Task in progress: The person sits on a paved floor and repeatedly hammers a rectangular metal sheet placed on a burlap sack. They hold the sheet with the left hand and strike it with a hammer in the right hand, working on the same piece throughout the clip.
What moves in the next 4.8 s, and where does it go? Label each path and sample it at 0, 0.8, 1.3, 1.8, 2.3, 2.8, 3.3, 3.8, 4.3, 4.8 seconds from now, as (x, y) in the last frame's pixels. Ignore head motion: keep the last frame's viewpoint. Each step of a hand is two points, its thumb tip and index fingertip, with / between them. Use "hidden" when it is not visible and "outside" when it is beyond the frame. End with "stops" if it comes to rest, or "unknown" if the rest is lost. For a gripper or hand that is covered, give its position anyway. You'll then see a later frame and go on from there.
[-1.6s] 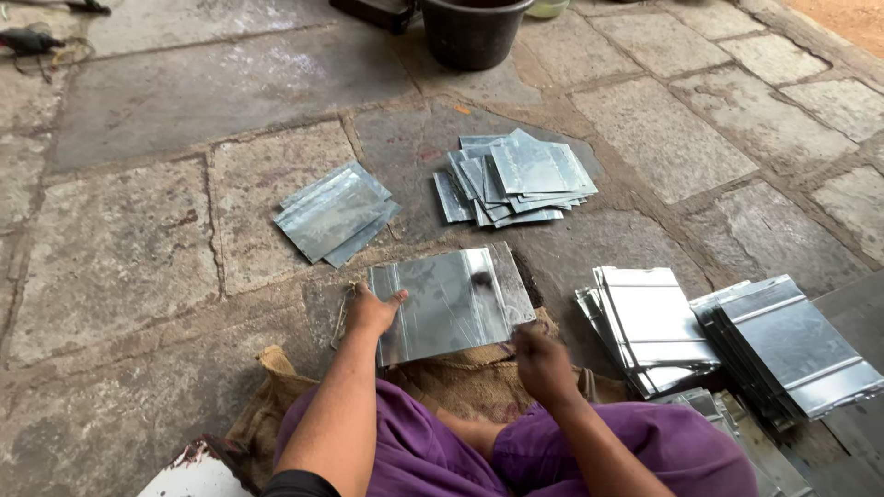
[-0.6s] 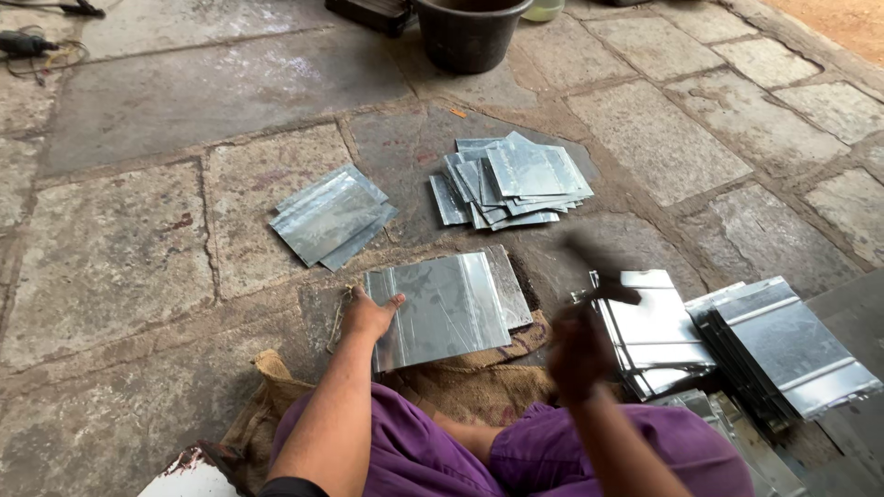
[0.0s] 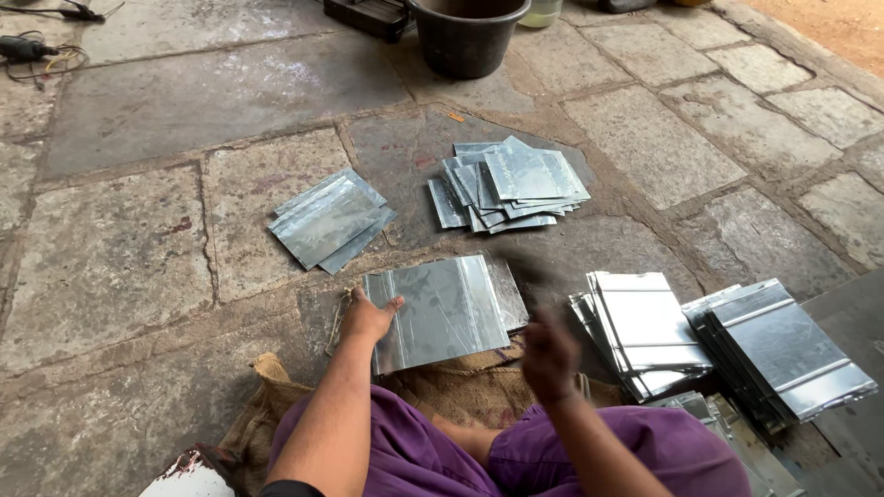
hammer: (539, 297) (533, 265) (511, 284) (522, 285) (510, 288) (503, 292) stops
right hand: (529, 317)/(523, 318) (537, 298)/(533, 287) (518, 309)/(520, 290) (521, 314)/(519, 312) (516, 311)/(518, 298) (503, 312)/(503, 310) (503, 315)/(503, 310) (511, 310)/(513, 297) (503, 300)/(502, 300) (506, 310)/(507, 303)

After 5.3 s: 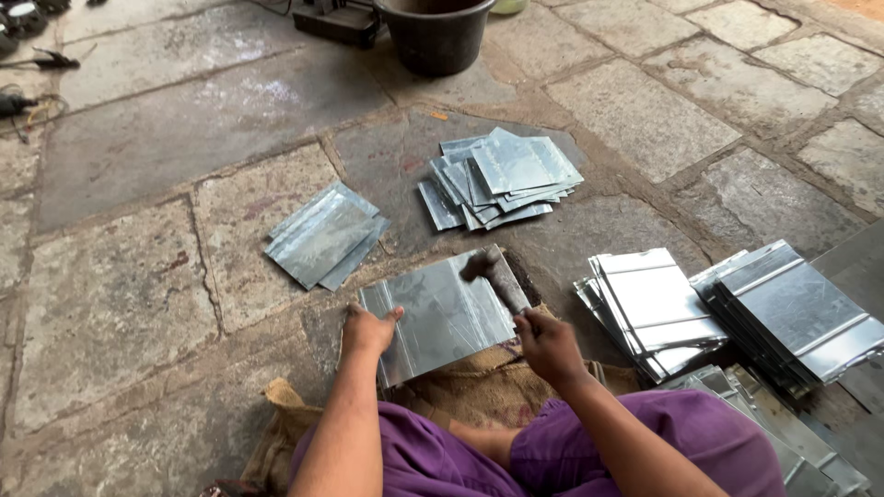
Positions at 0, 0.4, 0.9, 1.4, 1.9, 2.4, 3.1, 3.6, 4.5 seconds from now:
hammer: (510, 300) (508, 307) (521, 302) (512, 331) (579, 286) (542, 294) (532, 322) (535, 336) (522, 296)
rectangular metal sheet: (437, 316) (437, 313) (432, 311) (423, 308) (421, 307) (417, 307) (419, 306) (418, 302) (424, 313)
left hand: (402, 310)/(342, 303) (402, 305)/(348, 305) (394, 301)/(344, 304) (387, 298)/(343, 306) (380, 295)/(342, 301) (377, 295)/(337, 301) (377, 289)/(340, 293) (376, 293)/(344, 299) (380, 297)/(350, 302)
right hand: (519, 319)/(518, 314) (521, 330)/(521, 322) (537, 328)/(538, 312) (524, 357)/(524, 342) (578, 325)/(577, 298) (545, 324)/(545, 308) (536, 342)/(539, 331) (543, 364)/(546, 351) (529, 325)/(528, 316)

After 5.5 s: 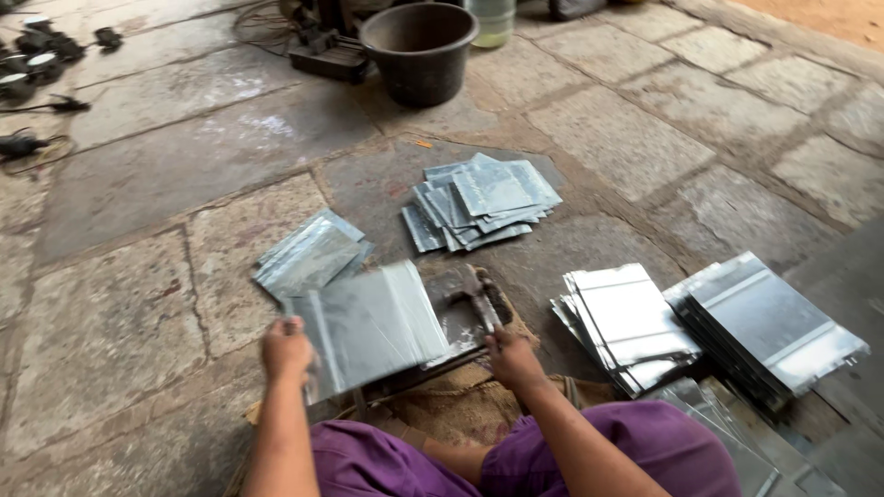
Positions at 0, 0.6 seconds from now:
hammer: (489, 319) (473, 340)
rectangular metal sheet: (367, 329) (490, 195)
left hand: (293, 320)/(299, 325) (390, 219)/(357, 200)

